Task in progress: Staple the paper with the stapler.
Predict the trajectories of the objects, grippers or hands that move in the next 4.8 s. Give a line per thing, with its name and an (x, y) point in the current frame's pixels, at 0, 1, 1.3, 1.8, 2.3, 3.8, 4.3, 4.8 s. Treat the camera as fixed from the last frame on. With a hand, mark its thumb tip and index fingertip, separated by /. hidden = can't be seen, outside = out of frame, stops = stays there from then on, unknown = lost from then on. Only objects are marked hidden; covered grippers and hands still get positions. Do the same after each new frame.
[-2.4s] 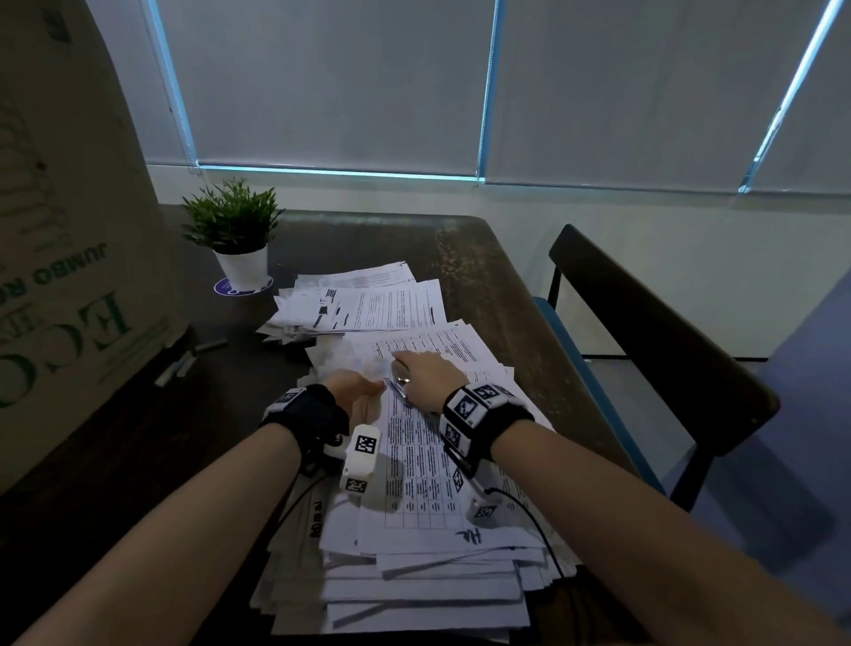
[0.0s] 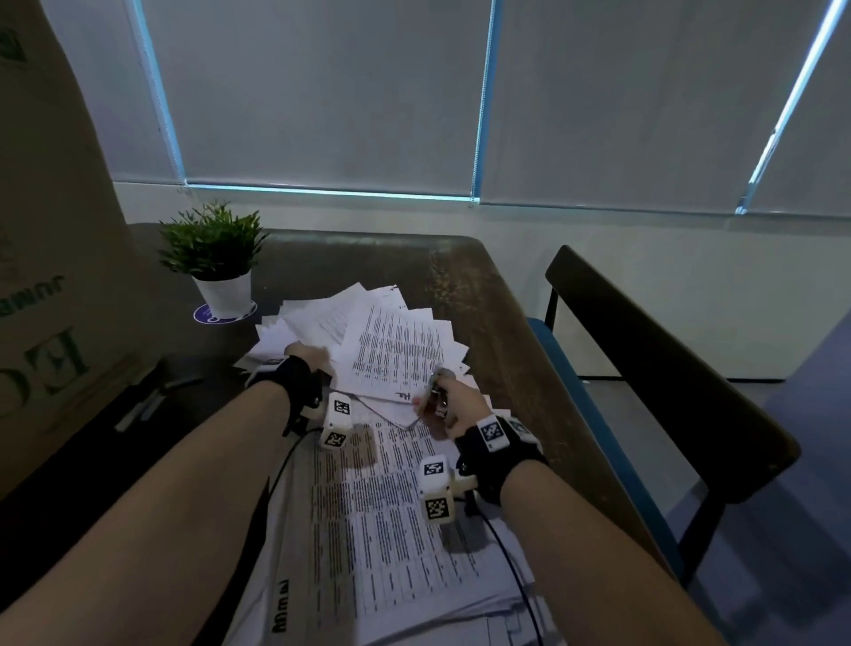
silver metal stapler: (439, 398) (450, 406) (454, 405) (435, 394) (398, 421) (476, 402) (455, 378) (449, 397)
printed paper set marked HR: (386, 349) (356, 331) (341, 335) (341, 335) (341, 335) (341, 335) hidden hidden
printed paper set marked Admin: (392, 519) (392, 519) (392, 519) (392, 511) (408, 519) (395, 473) (359, 326) (340, 322)
left hand: (327, 355)/(317, 358) (339, 340)/(338, 344) (353, 412)/(332, 404) (354, 402)/(359, 415) (380, 427)/(352, 429) (360, 436)/(364, 428) (309, 338)/(303, 343) (322, 336)/(320, 335)
right hand: (438, 380)/(429, 387) (449, 385)/(433, 389) (456, 387)/(444, 390) (427, 384)/(438, 353) (396, 414)/(406, 419) (484, 387)/(478, 390) (459, 366)/(465, 354) (453, 386)/(453, 376)

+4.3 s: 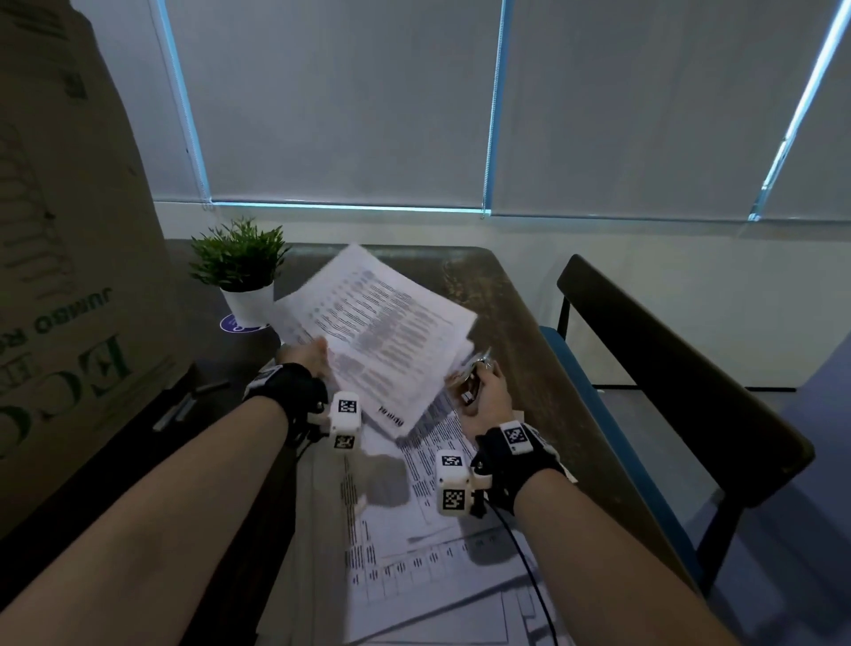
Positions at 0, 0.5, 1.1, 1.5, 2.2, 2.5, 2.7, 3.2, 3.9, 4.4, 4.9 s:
silver metal stapler: (469, 381) (463, 400) (467, 402) (438, 396) (406, 431) (402, 435) (396, 434) (464, 421) (457, 450) (472, 468) (471, 464)
printed paper set marked Admin: (376, 333) (359, 329) (338, 344) stops
printed paper set with dense text: (423, 473) (423, 473) (427, 460) (427, 498) (436, 517) (435, 520) (432, 521) (431, 500) (415, 521) (427, 509) (422, 504)
left hand: (330, 343)/(325, 349) (343, 341)/(340, 341) (384, 379)/(374, 384) (387, 415)/(380, 415) (388, 433)/(376, 440) (387, 429)/(372, 441) (383, 433)/(372, 447) (382, 439)/(366, 448) (387, 490)/(372, 493) (418, 499)/(380, 499) (421, 485)/(386, 485)
right hand: (473, 369)/(478, 357) (468, 389)/(468, 379) (466, 389)/(467, 376) (431, 398)/(433, 363) (402, 428)/(392, 404) (411, 434)/(387, 417) (401, 434)/(380, 419) (465, 403)/(451, 390) (459, 440)/(458, 436) (476, 456)/(470, 457) (479, 454)/(465, 463)

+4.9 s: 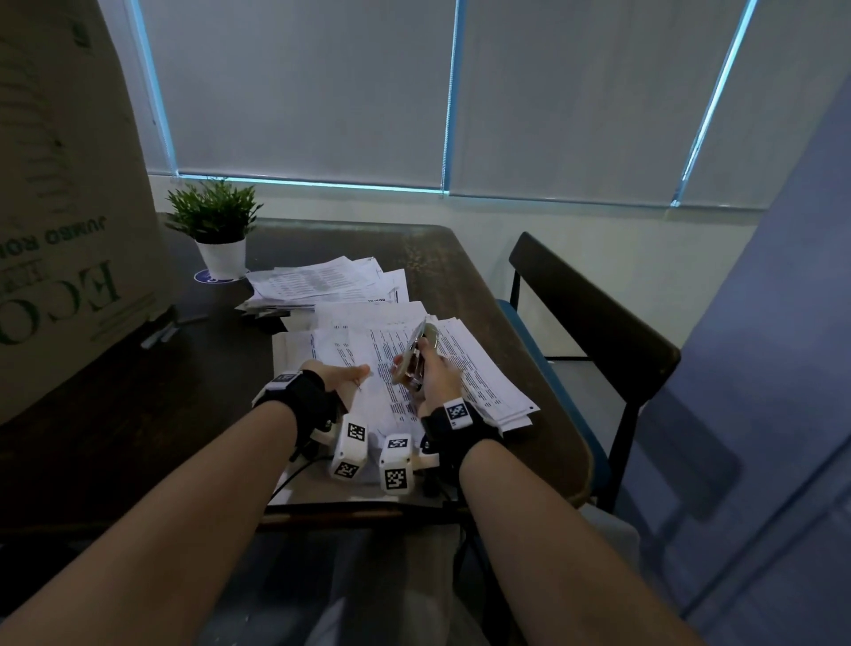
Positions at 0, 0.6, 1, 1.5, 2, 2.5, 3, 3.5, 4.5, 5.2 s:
silver metal stapler: (415, 354) (437, 313) (413, 281) (415, 325) (422, 316) (404, 343) (373, 347) (365, 347) (448, 332) (419, 324)
printed paper set with dense text: (375, 380) (394, 326) (362, 288) (332, 281) (328, 276) (328, 276) (328, 276) (328, 276) (328, 276) hidden
printed paper set with table: hidden hidden (365, 363) (365, 363) (365, 363) (386, 395) (393, 403) (392, 400) (389, 382) (326, 266)
left hand: (375, 370)/(348, 383) (351, 331)/(346, 330) (335, 290)/(317, 296) (314, 272)/(320, 281) (331, 321)/(327, 316) (338, 323)/(355, 342) (352, 356)/(351, 359) (358, 355)/(349, 360) (361, 338)/(335, 341) (315, 277)/(304, 283)
right hand: (420, 342)/(411, 357) (438, 293)/(438, 328) (416, 272)/(415, 292) (421, 308)/(405, 327) (425, 298)/(410, 310) (400, 330)/(393, 349) (372, 344)/(365, 325) (367, 346)/(354, 329) (450, 327)/(450, 321) (417, 312)/(410, 316)

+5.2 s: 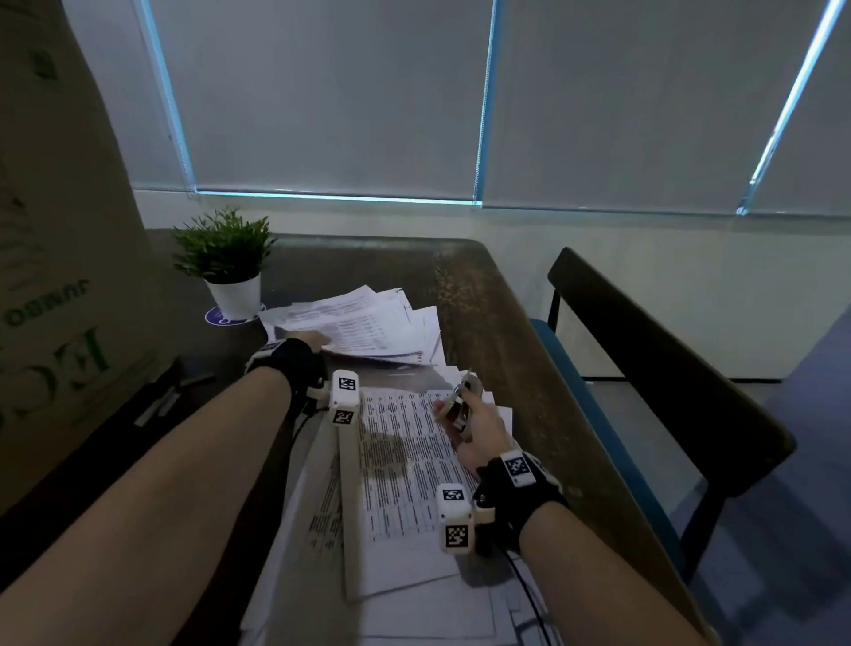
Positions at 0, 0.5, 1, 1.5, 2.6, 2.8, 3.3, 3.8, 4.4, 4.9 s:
silver metal stapler: (461, 402) (464, 403) (461, 402) (455, 406) (401, 428) (396, 426) (407, 426) (478, 419) (471, 397) (439, 417)
printed paper set with table: (348, 325) (332, 329) stops
printed paper set with table: (403, 480) (403, 480) (403, 480) (404, 471) (451, 542) (447, 539) (446, 542) (444, 549) (376, 454) (232, 490)
left hand: (336, 336)/(323, 339) (346, 359)/(361, 368) (368, 382)/(346, 380) (377, 381)/(358, 342) (383, 437)/(376, 437) (379, 436)/(374, 437) (380, 436)/(361, 434) (375, 468)/(380, 461) (327, 382)/(324, 374) (232, 386)/(226, 370)
right hand: (459, 386)/(450, 391) (461, 388)/(451, 391) (463, 389)/(452, 392) (450, 394)/(438, 403) (398, 425)/(388, 398) (396, 425)/(381, 403) (410, 417)/(389, 416) (487, 411)/(488, 418) (462, 387)/(490, 383) (441, 406)/(440, 400)

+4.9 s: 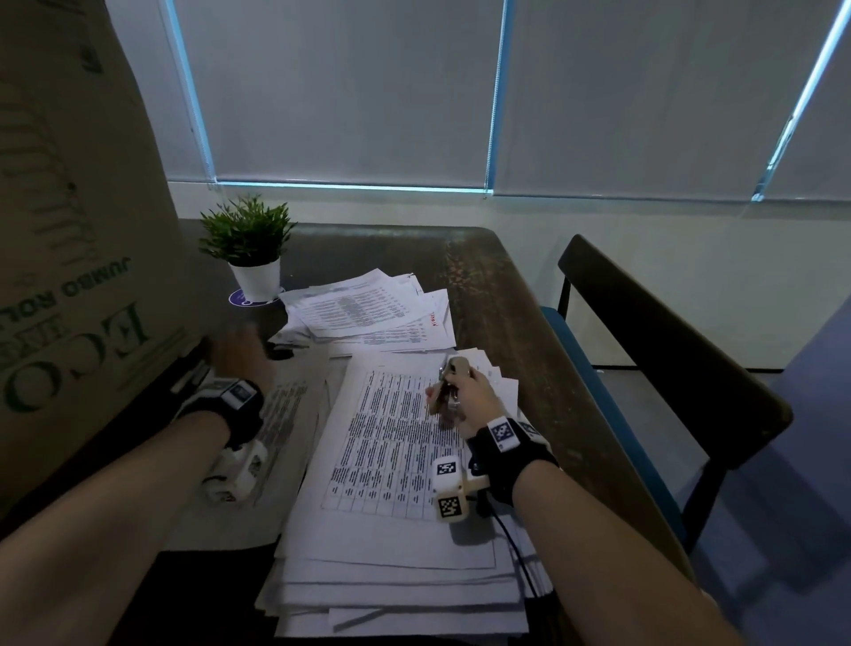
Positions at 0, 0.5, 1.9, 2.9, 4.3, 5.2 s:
silver metal stapler: (448, 388) (511, 380) (387, 380) (507, 387) (465, 375) (469, 376)
printed paper set with table: (263, 440) (201, 424) stops
printed paper set with table: (392, 453) (415, 449) (423, 477) (426, 463) (373, 463) (359, 430)
left hand: (259, 356)/(253, 342) (377, 363)/(354, 367) (386, 394)/(383, 389) (385, 424)/(383, 410) (407, 404)/(401, 356) (320, 355)/(316, 354)
right hand: (450, 377)/(450, 372) (515, 374)/(548, 375) (394, 383)/(381, 379) (525, 388)/(536, 369) (465, 366)/(469, 365) (478, 373)/(473, 374)

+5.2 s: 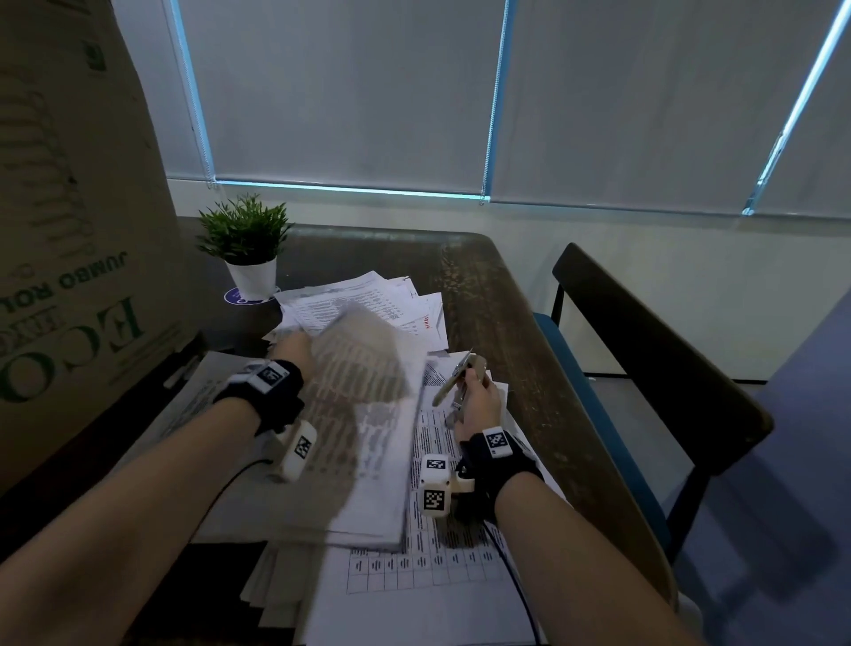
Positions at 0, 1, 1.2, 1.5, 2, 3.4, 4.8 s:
silver metal stapler: (460, 378) (423, 398) (404, 402) (386, 394) (393, 370) (483, 376) (464, 384)
printed paper set with table: (348, 426) (217, 420) (217, 420) (217, 420) (217, 420) (217, 420) hidden
printed paper set with table: (432, 553) (416, 490) (417, 489) (415, 494) (415, 497) (401, 418) (198, 413)
left hand: (314, 354)/(309, 353) (371, 389)/(371, 402) (372, 390)/(373, 404) (373, 406)/(363, 404) (373, 407)/(367, 408) (397, 367)/(388, 357) (346, 394)/(329, 367)
right hand: (469, 375)/(463, 377) (415, 388)/(419, 362) (409, 396)/(399, 381) (379, 391)/(388, 391) (397, 367)/(405, 352) (503, 368)/(504, 346) (475, 377)/(473, 369)

